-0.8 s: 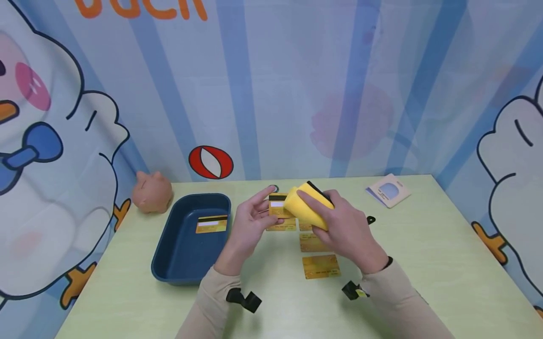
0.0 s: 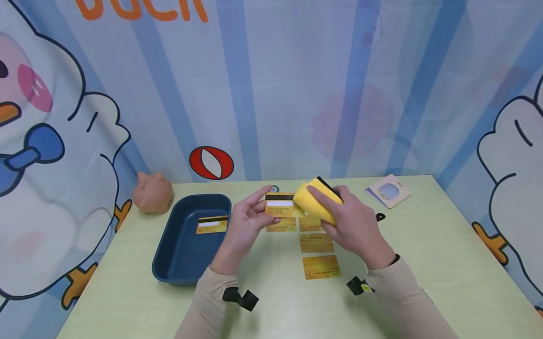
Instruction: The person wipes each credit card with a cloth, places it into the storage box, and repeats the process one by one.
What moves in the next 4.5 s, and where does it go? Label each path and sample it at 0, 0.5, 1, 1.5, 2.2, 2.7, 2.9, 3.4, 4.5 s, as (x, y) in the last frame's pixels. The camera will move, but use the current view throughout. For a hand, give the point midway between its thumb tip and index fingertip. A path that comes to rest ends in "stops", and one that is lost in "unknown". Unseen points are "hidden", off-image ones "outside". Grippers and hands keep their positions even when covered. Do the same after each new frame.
gold credit card: (284, 205) (282, 205) (262, 205) (206, 201) (206, 220) (213, 222) (212, 226) stops
left hand: (271, 197) (270, 198) (253, 197) (203, 193) (206, 210) (213, 212) (212, 212) (211, 211) (237, 192)

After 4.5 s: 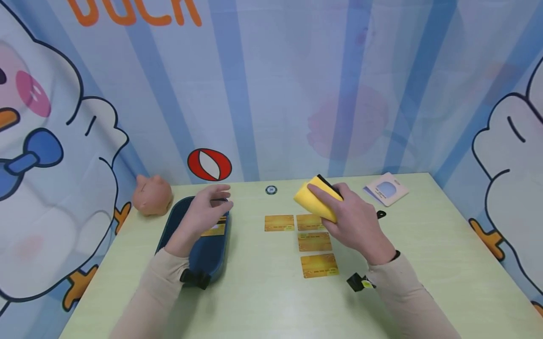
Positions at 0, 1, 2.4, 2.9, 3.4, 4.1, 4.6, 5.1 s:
yellow cloth with black edge: (317, 199) (318, 197) (317, 199) (316, 198) (316, 199) (317, 199) (316, 200) (303, 206)
gold credit card: (279, 223) (279, 223) (277, 222) (276, 221) (277, 221) (277, 219) (284, 212) (285, 217)
left hand: (234, 193) (277, 212) (271, 216) (271, 217) (273, 217) (274, 214) (279, 205) (285, 207)
right hand: (314, 200) (314, 199) (314, 200) (313, 200) (312, 201) (313, 200) (312, 201) (300, 206)

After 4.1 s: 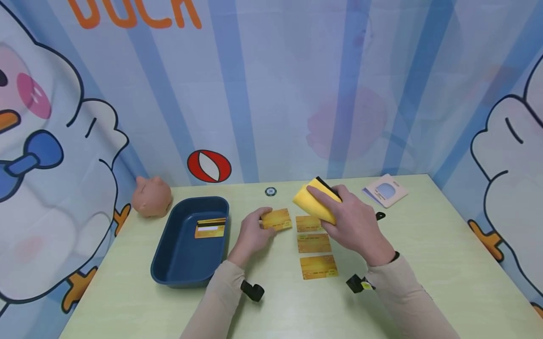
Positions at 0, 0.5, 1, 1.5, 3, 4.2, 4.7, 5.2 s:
yellow cloth with black edge: (316, 201) (316, 201) (302, 207) (292, 216) (297, 210) (310, 201) (313, 200) (313, 198)
gold credit card: (277, 220) (284, 213) (284, 218) hidden (274, 206) stops
left hand: (273, 215) (278, 207) (285, 208) (288, 212) (275, 199) (265, 194) (264, 195) (267, 199)
right hand: (312, 201) (311, 202) (299, 208) (289, 218) (293, 211) (306, 203) stops

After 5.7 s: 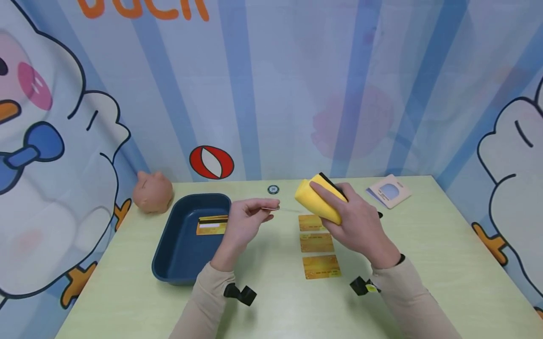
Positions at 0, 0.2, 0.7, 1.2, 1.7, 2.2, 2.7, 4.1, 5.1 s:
yellow cloth with black edge: (319, 198) (319, 197) (319, 199) (318, 199) (313, 202) (297, 215) (296, 215) (305, 207) (315, 202)
gold credit card: (280, 210) (282, 212) (283, 210) (284, 206) (285, 208) (271, 217) (270, 217) (275, 205) (276, 202)
left hand: (275, 203) (275, 204) (276, 204) (279, 205) (280, 202) (289, 208) (290, 207) (277, 198) (269, 194)
right hand: (313, 198) (314, 198) (313, 199) (312, 200) (308, 203) (293, 217) (291, 217) (302, 209) (310, 204)

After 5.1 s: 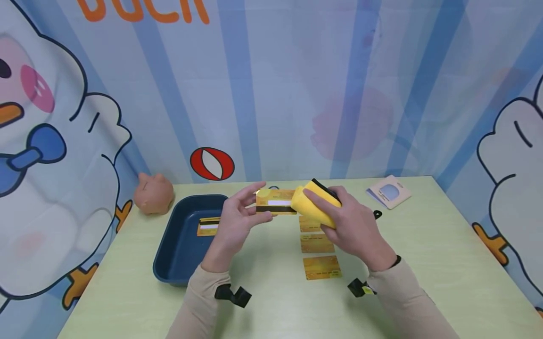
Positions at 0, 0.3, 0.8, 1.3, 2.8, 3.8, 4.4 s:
gold credit card: (277, 202) (277, 203) (264, 203) (222, 202) (210, 244) (209, 250) (210, 252)
left hand: (269, 195) (268, 196) (255, 197) (218, 196) (208, 234) (207, 229) (253, 212)

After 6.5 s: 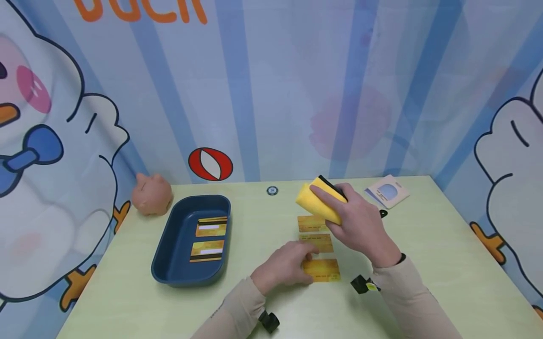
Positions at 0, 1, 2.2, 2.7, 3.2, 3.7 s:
yellow cloth with black edge: (320, 200) (320, 200) (319, 200) (314, 204) (301, 214) (298, 216)
gold credit card: (322, 270) (323, 274) (314, 249) (299, 220) (280, 214) hidden
left hand: (311, 260) (310, 265) (305, 240) (288, 214) (286, 208) (287, 207)
right hand: (317, 200) (316, 201) (315, 202) (311, 204) (299, 215) (295, 219)

